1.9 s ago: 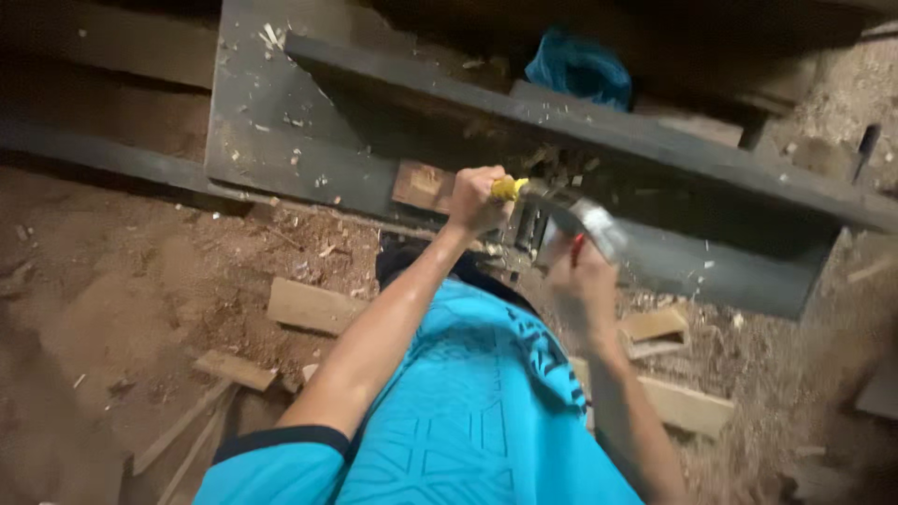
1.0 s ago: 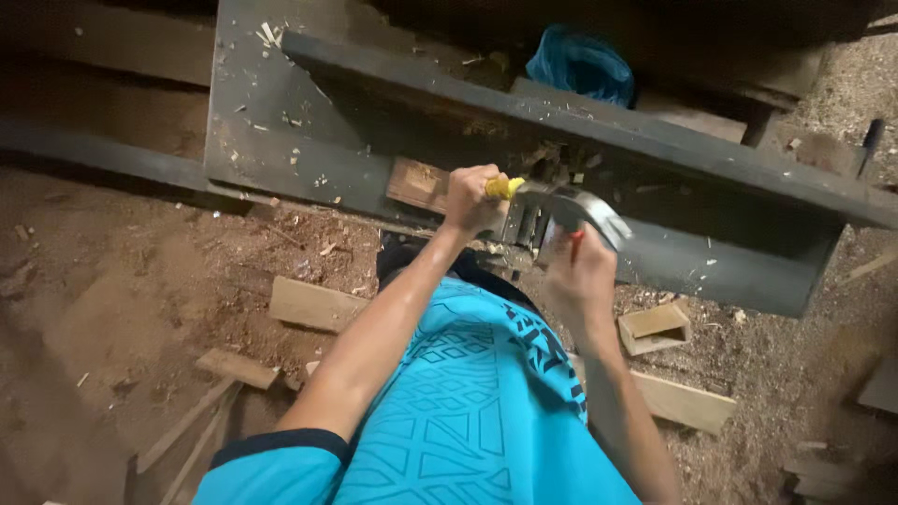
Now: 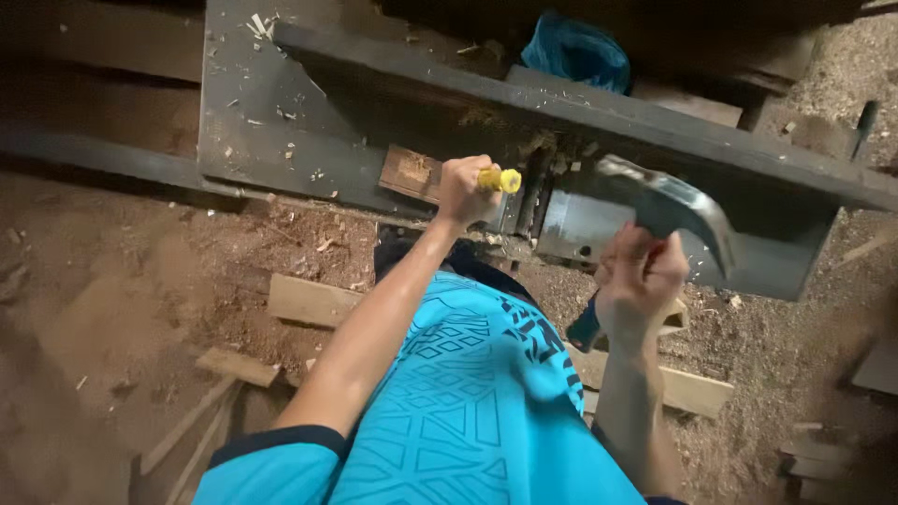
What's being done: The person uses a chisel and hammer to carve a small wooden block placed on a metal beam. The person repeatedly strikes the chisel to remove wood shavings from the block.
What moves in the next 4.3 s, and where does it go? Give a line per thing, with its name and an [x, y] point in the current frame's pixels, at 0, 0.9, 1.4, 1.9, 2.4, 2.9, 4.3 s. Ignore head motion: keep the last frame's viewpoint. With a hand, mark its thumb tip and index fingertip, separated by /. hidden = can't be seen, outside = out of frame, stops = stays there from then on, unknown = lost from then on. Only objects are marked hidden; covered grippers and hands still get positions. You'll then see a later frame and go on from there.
yellow-handled chisel: [494, 180] [513, 209] [518, 205] [507, 198] [491, 194] [505, 194] [496, 174]
steel claw hammer: [665, 217] [578, 189] [529, 195] [519, 181] [559, 186] [581, 214] [613, 217]
left hand: [499, 177]/[484, 186] [521, 212]/[506, 208] [527, 198]/[512, 200] [524, 196]/[515, 193] [510, 186]/[489, 193] [516, 185]/[499, 194] [500, 178]/[487, 178]
right hand: [632, 239]/[616, 253] [566, 199]/[560, 211] [482, 240]/[503, 196] [504, 199]/[508, 185] [546, 193]/[535, 201] [572, 224]/[564, 231] [585, 222]/[578, 229]

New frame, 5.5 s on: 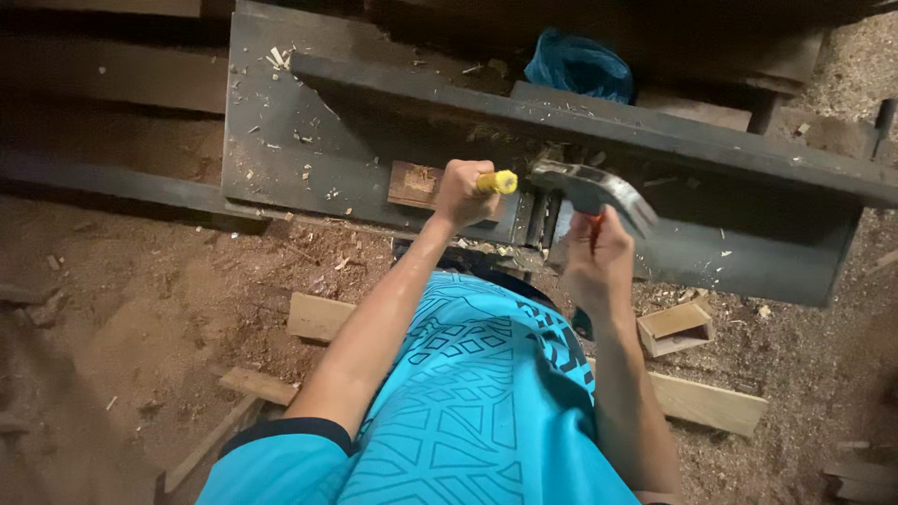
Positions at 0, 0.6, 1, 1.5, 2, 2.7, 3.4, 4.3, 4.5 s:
yellow-handled chisel: [491, 182] [491, 187] [489, 189] [488, 186] [488, 189] [482, 183] [486, 187] [489, 193] [489, 211]
steel claw hammer: [592, 199] [554, 201] [552, 203] [575, 200] [608, 198] [563, 207] [566, 206] [659, 239] [577, 231]
left hand: [500, 184]/[485, 190] [503, 187]/[491, 190] [503, 187]/[491, 191] [494, 187]/[482, 190] [495, 186]/[479, 188] [492, 181]/[479, 191] [491, 195]/[480, 191] [495, 204]/[483, 202] [495, 212]/[483, 209]
right hand: [577, 210]/[572, 221] [543, 213]/[543, 221] [538, 216]/[536, 224] [569, 213]/[562, 229] [599, 220]/[592, 221] [569, 224]/[569, 223] [565, 232]/[564, 241] [597, 244]/[587, 251] [557, 242]/[554, 252]

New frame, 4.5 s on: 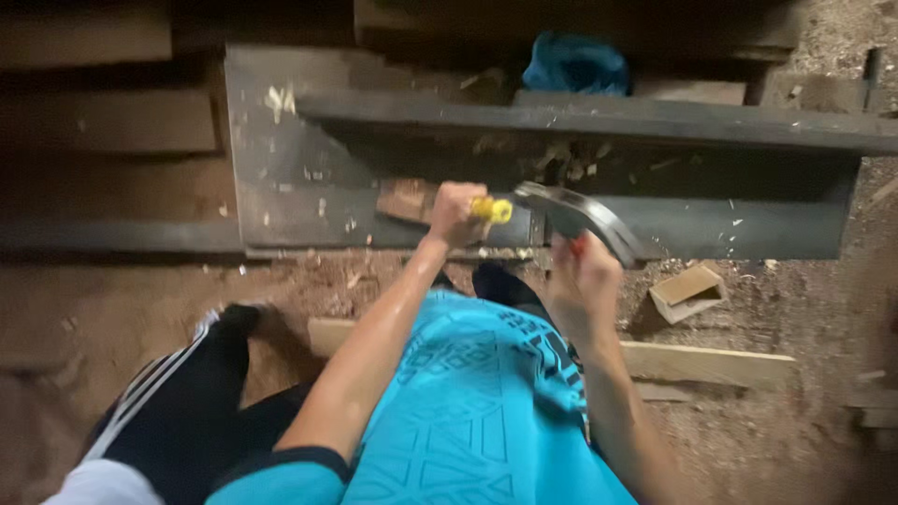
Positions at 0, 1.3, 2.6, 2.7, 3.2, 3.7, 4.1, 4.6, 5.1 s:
yellow-handled chisel: [485, 209] [472, 203] [542, 201] [545, 199] [548, 197] [492, 203] [504, 222] stops
steel claw hammer: [575, 224] [552, 245] [607, 262] [620, 260] [635, 236] [581, 210] [548, 211] [565, 218] [568, 222]
left hand: [492, 209]/[479, 208] [483, 204]/[474, 209] [555, 212]/[538, 209] [555, 211]/[540, 206] [558, 212]/[546, 208] [494, 186]/[484, 187] [498, 227]/[492, 215] [510, 226]/[501, 217] [512, 225]/[500, 222]
right hand: [556, 238]/[554, 248] [539, 256]/[532, 256] [595, 273]/[593, 271] [604, 271]/[599, 269] [618, 251]/[612, 251] [556, 211]/[550, 226] [534, 224]/[527, 225] [551, 228]/[548, 240] [554, 233]/[547, 240]

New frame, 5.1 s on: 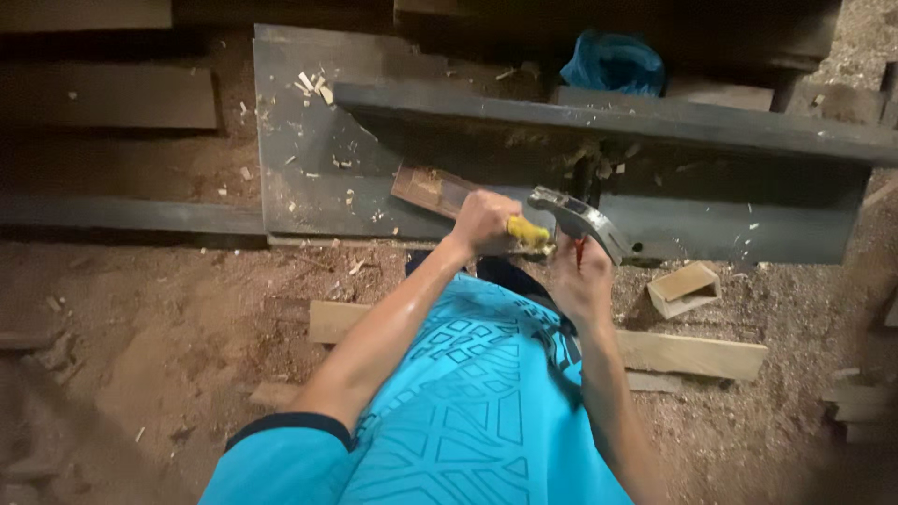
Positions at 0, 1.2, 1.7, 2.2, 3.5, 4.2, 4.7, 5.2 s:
yellow-handled chisel: [519, 227] [462, 199] [467, 200] [458, 183] [442, 170] [447, 174] [453, 179] [454, 182]
steel claw hammer: [578, 226] [623, 247] [537, 225] [551, 204] [621, 197] [544, 189] [517, 191] [531, 199]
left hand: [522, 228]/[511, 224] [473, 198]/[457, 202] [478, 204]/[462, 201] [463, 192]/[452, 192] [455, 165]/[440, 177] [461, 171]/[448, 182] [463, 181]/[452, 182] [463, 178]/[450, 183]
right hand: [565, 235]/[557, 243] [577, 262]/[572, 260] [534, 243]/[530, 247] [545, 230]/[539, 234] [580, 214]/[562, 233] [527, 194]/[524, 213] [506, 209]/[506, 229] [523, 213]/[513, 225]

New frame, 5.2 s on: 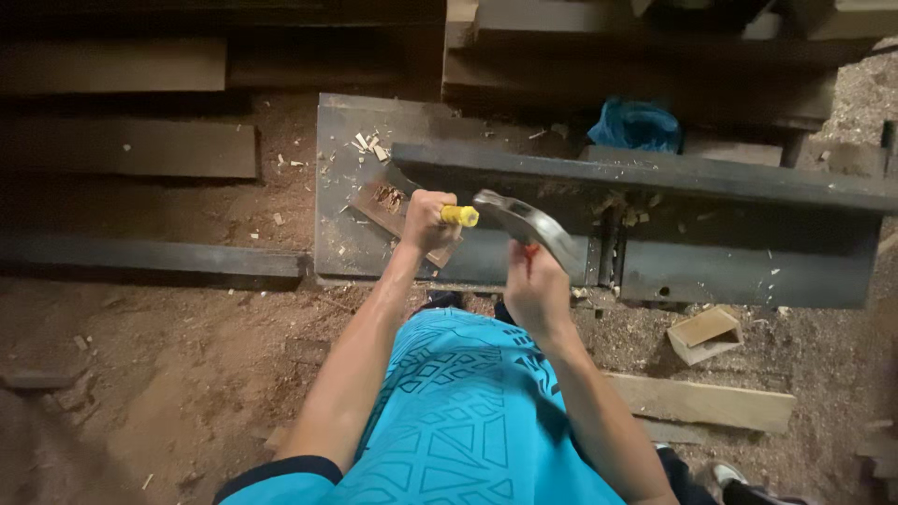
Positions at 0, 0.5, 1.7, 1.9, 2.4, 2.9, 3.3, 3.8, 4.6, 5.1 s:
yellow-handled chisel: [453, 215] [449, 214] [505, 258] [509, 260] [518, 259] [523, 239] stops
steel claw hammer: [525, 230] [525, 208] [512, 215] [515, 222] [513, 222] [572, 265] [574, 267] [578, 273] [577, 273] [521, 216]
small reddish wooden block: [397, 219] [397, 219] [442, 213] [447, 223] [445, 223] [446, 230] stops
left hand: [461, 211]/[449, 216] [458, 216]/[446, 219] [507, 259]/[501, 253] [512, 263]/[508, 255] [522, 250]/[516, 248] [527, 239]/[524, 230] [524, 236]/[517, 231] [527, 235]/[522, 229] [530, 227]/[523, 224] [529, 238]/[511, 236]
right hand: [516, 243]/[507, 254] [509, 223]/[506, 227] [506, 231]/[506, 212] [513, 237]/[515, 220] [515, 237]/[513, 219] [510, 241]/[511, 229] [512, 249]/[512, 223] [514, 243]/[516, 229] [514, 237]/[517, 224] [513, 243]/[519, 212]

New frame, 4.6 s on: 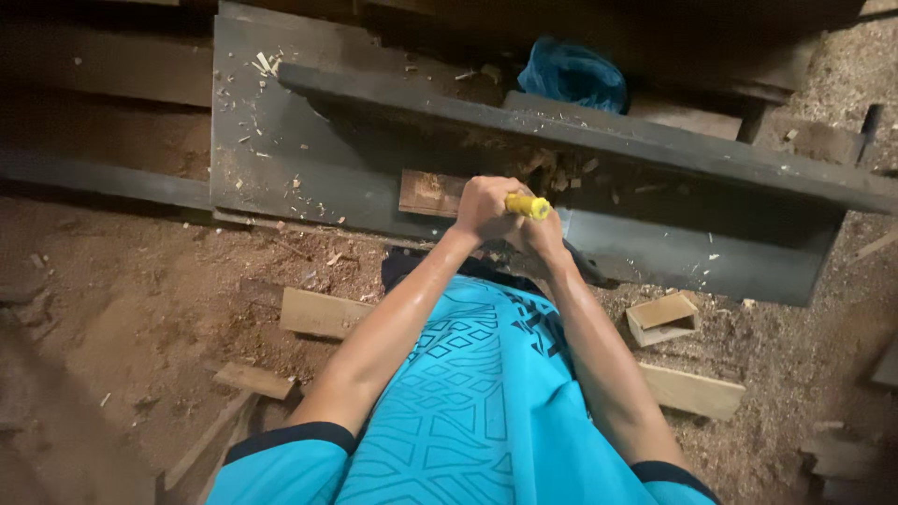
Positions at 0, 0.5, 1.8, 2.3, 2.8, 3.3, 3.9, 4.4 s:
yellow-handled chisel: [522, 205] [519, 209] [493, 182] [499, 188] [494, 191] [494, 193] [488, 186] [485, 192]
steel claw hammer: [568, 250] [518, 187] [620, 200] [565, 208] [616, 205] [593, 206] [630, 220] [545, 215]
left hand: [527, 200]/[521, 196] [526, 211]/[507, 208] [507, 182]/[508, 135] [509, 188]/[522, 139] [510, 187]/[520, 140] [516, 188]/[517, 139] [509, 185]/[512, 136] [504, 186]/[508, 136]
right hand: [507, 207]/[511, 194] [507, 215]/[517, 182] [588, 214]/[576, 222] [577, 218]/[571, 225] [592, 213]/[583, 227] [575, 225]/[570, 225] [590, 231]/[581, 241] [563, 226]/[559, 235]

